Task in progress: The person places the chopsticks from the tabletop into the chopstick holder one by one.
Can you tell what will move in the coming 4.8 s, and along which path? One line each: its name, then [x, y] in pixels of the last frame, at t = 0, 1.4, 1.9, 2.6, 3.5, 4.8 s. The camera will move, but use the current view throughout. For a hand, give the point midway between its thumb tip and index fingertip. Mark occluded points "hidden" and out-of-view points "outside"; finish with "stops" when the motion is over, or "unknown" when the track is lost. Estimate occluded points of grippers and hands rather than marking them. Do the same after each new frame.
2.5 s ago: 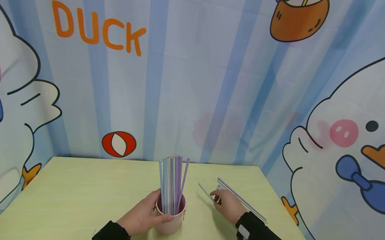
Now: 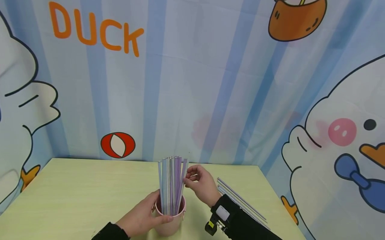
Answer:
blue chopstick: [239, 209] [239, 209] [239, 209] [224, 198] [223, 210] [201, 172]
right hand: [185, 172] [219, 187] [226, 194] [227, 196] [217, 198] [202, 156]

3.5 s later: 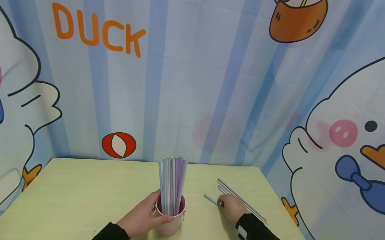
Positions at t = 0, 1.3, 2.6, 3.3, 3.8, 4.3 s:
blue chopstick: [224, 210] [203, 171] [187, 174] [183, 187] stops
right hand: [217, 199] [203, 157] [189, 163] [184, 178] [196, 182] [222, 191]

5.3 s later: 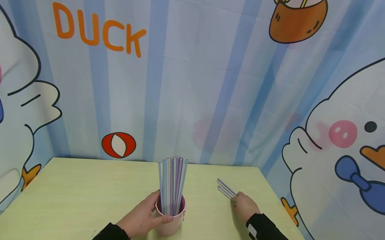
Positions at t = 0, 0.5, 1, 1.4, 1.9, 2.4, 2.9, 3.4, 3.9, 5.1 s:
pale green chopstick: [229, 197] [229, 203] [224, 208] [219, 205] [211, 188] [201, 166] [196, 164] [187, 178] [183, 187] [188, 187]
right hand: [229, 198] [224, 199] [218, 200] [213, 193] [207, 173] [202, 154] [198, 151] [190, 163] [186, 174] [213, 180]

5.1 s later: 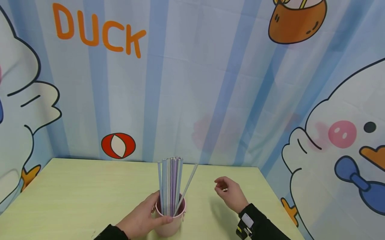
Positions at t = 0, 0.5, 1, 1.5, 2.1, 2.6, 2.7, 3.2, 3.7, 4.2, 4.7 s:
purple chopstick: [234, 200] [234, 200] [229, 196] [228, 198] [227, 206] [222, 204] [221, 201] [216, 192] [209, 172] [201, 167] [191, 177]
right hand: [213, 180] [228, 192] [229, 196] [227, 197] [221, 199] [215, 194] [214, 191] [211, 174] [212, 156] [205, 153] [196, 164]

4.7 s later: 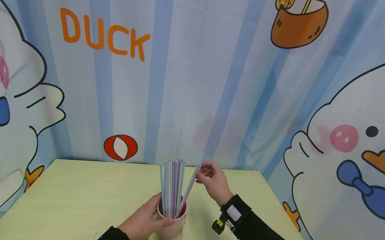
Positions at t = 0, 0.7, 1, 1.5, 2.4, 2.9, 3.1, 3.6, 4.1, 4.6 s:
purple chopstick: [193, 179] [185, 188] stops
pale green chopstick: [226, 190] [226, 190] [226, 190] [226, 190] [226, 190] [226, 190] [226, 190] [231, 194] [231, 194] [230, 198]
right hand: [197, 166] [186, 178] [185, 180] [187, 183] [222, 186] [230, 192] [230, 194] [230, 195] stops

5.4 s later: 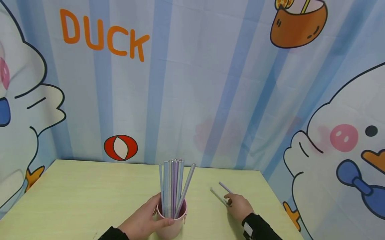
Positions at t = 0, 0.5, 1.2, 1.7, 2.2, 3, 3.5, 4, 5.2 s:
pale green chopstick: [229, 207] [224, 197] [211, 167] [202, 166] [195, 173] [185, 188] [183, 190] [184, 189] hidden
right hand: [224, 196] [218, 180] [210, 158] [204, 156] [197, 164] [187, 179] [185, 182] [187, 184] [223, 184]

